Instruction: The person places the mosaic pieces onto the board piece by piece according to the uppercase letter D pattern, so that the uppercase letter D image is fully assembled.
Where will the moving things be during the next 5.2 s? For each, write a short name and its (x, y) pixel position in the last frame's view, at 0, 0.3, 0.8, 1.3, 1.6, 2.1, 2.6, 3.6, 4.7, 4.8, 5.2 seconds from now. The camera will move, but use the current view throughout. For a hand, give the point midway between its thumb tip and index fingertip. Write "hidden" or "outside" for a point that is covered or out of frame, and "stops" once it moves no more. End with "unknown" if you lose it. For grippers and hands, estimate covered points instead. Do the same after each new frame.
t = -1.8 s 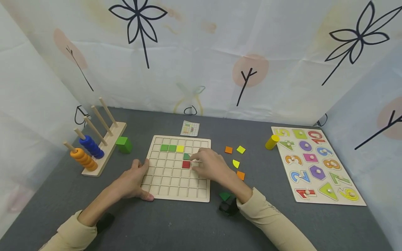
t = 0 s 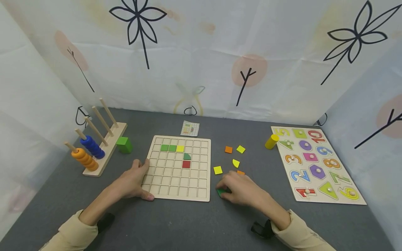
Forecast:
dark green quarter-circle tile: (221, 192) (221, 185) (221, 186) (219, 186) (219, 185) (218, 185) (214, 183) (187, 172) stops
right hand: (219, 196) (218, 191) (220, 190) (217, 189) (215, 189) (217, 188) (212, 185) (184, 176) stops

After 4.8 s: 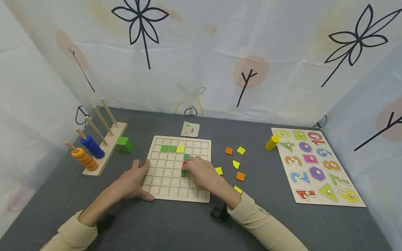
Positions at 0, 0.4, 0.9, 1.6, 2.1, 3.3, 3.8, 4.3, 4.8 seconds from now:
yellow quarter-circle tile: (236, 165) (236, 165) (236, 165) (236, 164) (236, 163) (226, 164) (215, 165) (200, 167) (184, 173)
right hand: (183, 176) (183, 175) (188, 172) (218, 164) (232, 166) (222, 166) (212, 167) (197, 170) (180, 176)

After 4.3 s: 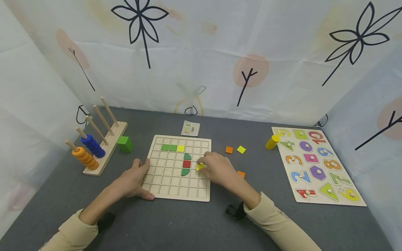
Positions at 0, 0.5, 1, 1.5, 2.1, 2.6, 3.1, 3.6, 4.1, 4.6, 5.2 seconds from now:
yellow quarter-circle tile: (200, 167) (184, 172) (175, 178) stops
right hand: (197, 169) (180, 175) (172, 181) (173, 182) (174, 179) (188, 176) (206, 175) (220, 174) (230, 168) (237, 178) (235, 175)

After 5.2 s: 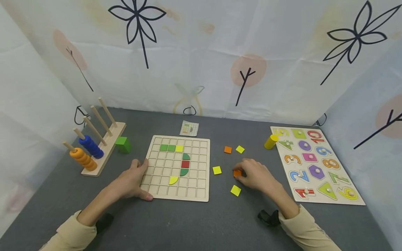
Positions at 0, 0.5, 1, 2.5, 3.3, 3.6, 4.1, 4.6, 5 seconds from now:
orange square tile: (237, 174) (222, 169) (201, 169) (165, 179) stops
right hand: (234, 175) (218, 172) (198, 173) (163, 183) (161, 183) (162, 176) (180, 160) (205, 150) (218, 148)

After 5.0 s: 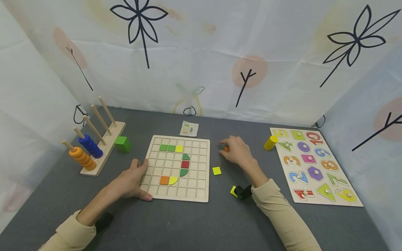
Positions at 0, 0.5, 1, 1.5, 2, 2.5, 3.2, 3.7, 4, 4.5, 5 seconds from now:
orange square tile: (226, 149) (226, 150) (222, 151) (208, 154) (190, 158) (184, 162) (179, 163) (165, 172) (156, 177) (155, 180) (154, 179)
right hand: (218, 149) (222, 151) (218, 154) (203, 157) (186, 160) (178, 165) (175, 167) (160, 174) (153, 179) (154, 183) (153, 183)

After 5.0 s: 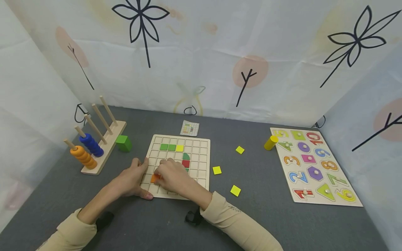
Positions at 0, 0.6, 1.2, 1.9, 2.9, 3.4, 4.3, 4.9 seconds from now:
yellow square tile: (217, 170) (217, 170) (217, 169) (216, 169) (216, 169) (214, 169) (205, 165) (185, 164)
right hand: (154, 182) (161, 172) (194, 163) (212, 169) (212, 172) (211, 172) (201, 168) (179, 167)

